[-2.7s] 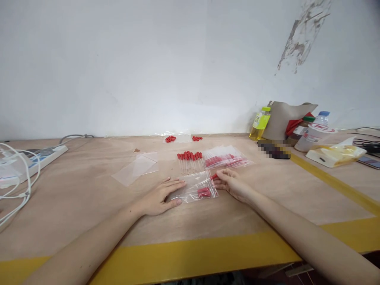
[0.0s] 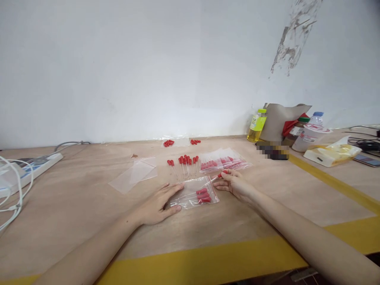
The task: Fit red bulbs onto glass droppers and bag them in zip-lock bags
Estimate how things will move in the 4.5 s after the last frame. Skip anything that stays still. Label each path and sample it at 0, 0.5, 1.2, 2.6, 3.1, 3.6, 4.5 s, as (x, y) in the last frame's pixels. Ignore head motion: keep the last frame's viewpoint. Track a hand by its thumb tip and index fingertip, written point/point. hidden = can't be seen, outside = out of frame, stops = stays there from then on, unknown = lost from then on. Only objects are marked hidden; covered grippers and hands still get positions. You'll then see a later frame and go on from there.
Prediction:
glass dropper with red bulb: (216, 178) (200, 189) (191, 190) stops
glass dropper with red bulb: hidden hidden hidden hidden (224, 174) (206, 186) (196, 192)
left hand: (180, 207)/(185, 186) (181, 207)/(185, 180) (181, 210)/(190, 197) (181, 211)/(190, 194) unknown
right hand: (219, 173)/(223, 172) (209, 188)/(210, 185) (216, 170)/(214, 171) unknown

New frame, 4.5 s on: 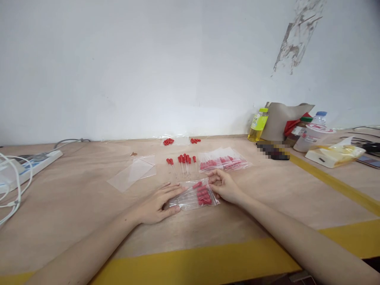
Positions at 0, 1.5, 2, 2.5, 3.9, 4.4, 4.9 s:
clear zip-lock bag: (194, 195) (204, 163) stops
clear zip-lock bag: (131, 175) (129, 173) (137, 172) (171, 178) (183, 191) (191, 194) (191, 194)
left hand: (179, 210)/(188, 188) (141, 176)/(140, 174) (138, 176)/(139, 178) (166, 185)/(168, 186) (180, 202)/(186, 186) (176, 205)/(182, 192) (175, 208)/(182, 193)
right hand: (208, 186)/(208, 177) (203, 168)/(208, 169) (208, 166)/(218, 162) (209, 167)/(209, 168) (208, 216)/(194, 197) (209, 177)/(208, 180) (190, 157)/(192, 157)

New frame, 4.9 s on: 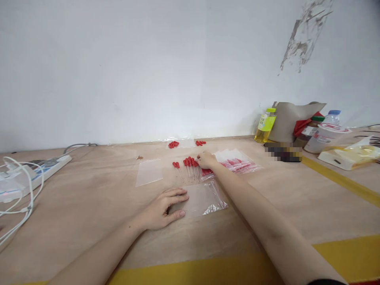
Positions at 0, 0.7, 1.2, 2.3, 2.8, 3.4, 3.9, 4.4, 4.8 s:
glass dropper with red bulb: (199, 167) (227, 164) (220, 183) (204, 205) stops
glass dropper with red bulb: hidden hidden hidden hidden (197, 170) (197, 164) (229, 171) (223, 184) (209, 197)
right hand: (196, 160)/(197, 160) (233, 148)/(234, 147) (230, 173)/(233, 172) (218, 200)/(219, 205) (206, 163)/(203, 164) (194, 159)/(193, 160) (235, 154)/(236, 158) (234, 170)/(236, 174) (224, 198)/(224, 191)

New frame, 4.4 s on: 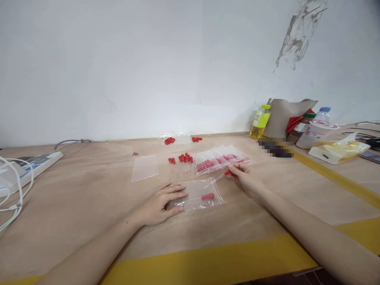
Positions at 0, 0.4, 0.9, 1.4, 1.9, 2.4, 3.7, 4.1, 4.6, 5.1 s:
glass dropper with red bulb: (218, 179) (204, 192) (200, 197) (199, 199) (199, 199) (199, 199) (199, 199) hidden hidden hidden
glass dropper with red bulb: hidden hidden hidden (192, 166) (194, 165) (205, 153) (207, 190) (196, 194) stops
right hand: (229, 166)/(230, 169) (219, 192)/(219, 186) (214, 189)/(216, 184) (220, 189)/(222, 186) (193, 158)/(194, 160) (204, 145)/(204, 143) (216, 187)/(218, 188) (218, 185)/(212, 185) (193, 156)/(192, 155) (186, 149)/(186, 151)

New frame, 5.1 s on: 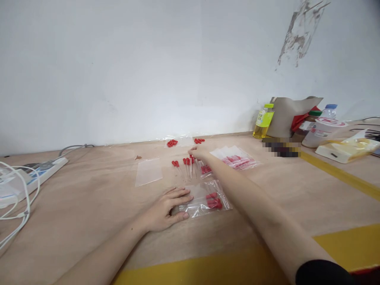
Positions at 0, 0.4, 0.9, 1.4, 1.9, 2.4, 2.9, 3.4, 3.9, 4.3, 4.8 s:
glass dropper with red bulb: (192, 165) (234, 173) (220, 184) (204, 194) (201, 194) (201, 194) (201, 194) (201, 194) hidden hidden hidden
glass dropper with red bulb: hidden (194, 167) (194, 167) (194, 167) (194, 167) (194, 167) (194, 166) (234, 171) (213, 186) (202, 190) hidden
right hand: (189, 151)/(189, 153) (241, 158)/(245, 160) (230, 172)/(234, 175) (217, 189)/(218, 185) (215, 186)/(215, 188) (197, 160)/(197, 163) (193, 153)/(193, 155) (242, 155)/(245, 157) (221, 177)/(225, 176) (211, 183)/(214, 182) unknown

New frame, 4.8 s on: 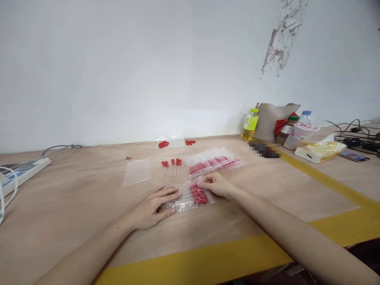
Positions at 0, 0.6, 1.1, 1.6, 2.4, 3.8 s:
clear zip-lock bag: (189, 196) (198, 155) (190, 164) stops
clear zip-lock bag: (137, 172) (137, 171) (134, 192) (174, 214) (187, 194) (186, 193)
glass dropper with red bulb: (179, 168) (179, 168) (179, 168) (179, 168) (217, 167) (199, 190)
left hand: (174, 211)/(182, 194) (143, 176)/(139, 169) (145, 206)/(136, 211) (167, 231)/(173, 219) (178, 210)/(187, 196) (181, 207)/(189, 189)

